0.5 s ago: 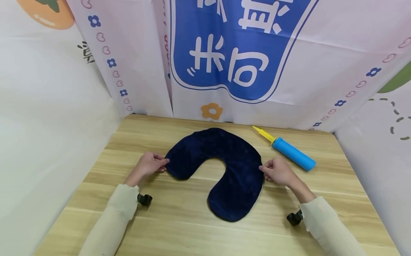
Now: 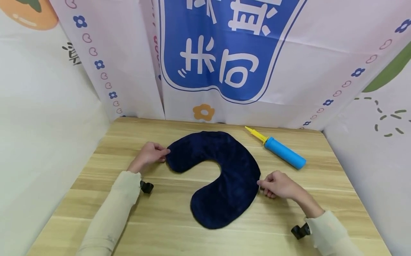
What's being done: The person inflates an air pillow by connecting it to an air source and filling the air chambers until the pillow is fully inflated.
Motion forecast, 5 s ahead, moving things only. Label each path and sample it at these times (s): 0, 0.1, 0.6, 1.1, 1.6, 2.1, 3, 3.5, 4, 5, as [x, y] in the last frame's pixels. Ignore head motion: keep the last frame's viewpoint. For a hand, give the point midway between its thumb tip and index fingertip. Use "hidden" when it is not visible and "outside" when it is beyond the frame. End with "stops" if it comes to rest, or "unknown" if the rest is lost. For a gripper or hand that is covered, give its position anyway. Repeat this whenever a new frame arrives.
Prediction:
navy U-shaped inflatable neck pillow: [227, 152] [227, 152] [230, 155] [233, 159] [236, 175] [235, 176] [226, 187] [223, 186] [215, 174] [216, 173]
left hand: [164, 152] [163, 157] [186, 204] [183, 201] [166, 185] [166, 199] [162, 168] [162, 175] [158, 161] [196, 197]
right hand: [254, 185] [255, 176] [242, 156] [246, 163] [248, 180] [243, 153] [255, 178] [250, 167] [244, 161] [212, 201]

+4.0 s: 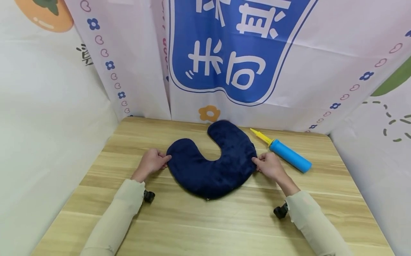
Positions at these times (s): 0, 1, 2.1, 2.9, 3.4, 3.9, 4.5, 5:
left hand: [164, 160] [200, 196] [203, 192] [206, 182] [208, 183] [207, 183] [207, 185] [202, 184]
right hand: [248, 162] [217, 201] [204, 198] [210, 186] [213, 188] [212, 187] [214, 190] [225, 190]

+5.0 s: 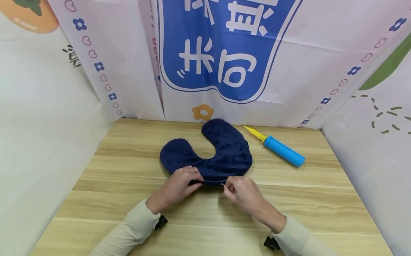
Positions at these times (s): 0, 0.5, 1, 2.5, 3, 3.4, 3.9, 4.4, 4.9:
navy U-shaped inflatable neck pillow: [215, 168] [213, 167] [208, 167] [199, 170] [199, 170] [199, 170] [199, 170] [199, 174] [199, 176]
left hand: [198, 183] [194, 184] [212, 182] [211, 183] [208, 183] [208, 184] [209, 186] [199, 196] [177, 195]
right hand: [220, 188] [227, 186] [221, 187] [222, 186] [229, 184] [233, 181] [233, 177] [232, 183] [219, 187]

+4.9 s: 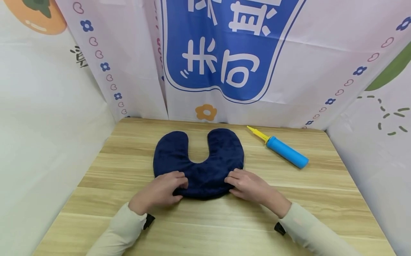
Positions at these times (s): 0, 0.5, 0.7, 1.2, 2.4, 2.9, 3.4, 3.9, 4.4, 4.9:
left hand: [179, 194] [174, 186] [174, 180] [172, 170] [202, 170] [202, 169] [201, 169] [199, 167] [208, 172] [210, 172]
right hand: [221, 186] [222, 182] [222, 176] [221, 165] [222, 161] [203, 173] [202, 174] [202, 172] [205, 171] [207, 174]

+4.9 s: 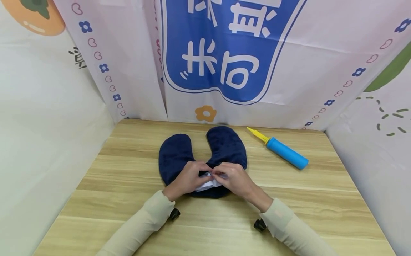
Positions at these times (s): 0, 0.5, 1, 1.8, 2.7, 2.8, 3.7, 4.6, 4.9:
navy U-shaped inflatable neck pillow: [205, 174] [206, 173] [206, 173] [206, 173] [206, 169] [206, 168] [205, 162] stops
blue hand pump with yellow nozzle: [281, 149] [281, 149] [281, 149] [281, 150] [282, 152] [282, 152] [265, 166] [260, 170] [258, 172]
left hand: [210, 174] [211, 174] [211, 174] [211, 175] [213, 169] [213, 168] [215, 161] stops
right hand: [207, 175] [229, 174] [271, 160] [279, 155] [278, 156] [280, 156] [266, 168] [262, 173] [259, 176]

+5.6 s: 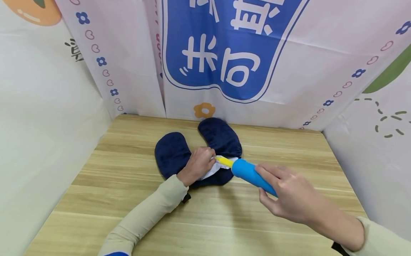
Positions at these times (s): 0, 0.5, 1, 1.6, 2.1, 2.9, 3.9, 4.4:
navy U-shaped inflatable neck pillow: [202, 161] [202, 161] [201, 160] [201, 161] [200, 162] [197, 164] [189, 165] [189, 165]
blue hand pump with yellow nozzle: [251, 174] [244, 175] [246, 173] [253, 170] [244, 175] [252, 174] [250, 182] [240, 184]
left hand: [209, 158] [206, 159] [207, 157] [206, 159] [206, 158] [203, 164] [211, 177] [210, 160]
right hand: [252, 179] [243, 183] [247, 177] [255, 171] [244, 180] [255, 175] [253, 183] [242, 189]

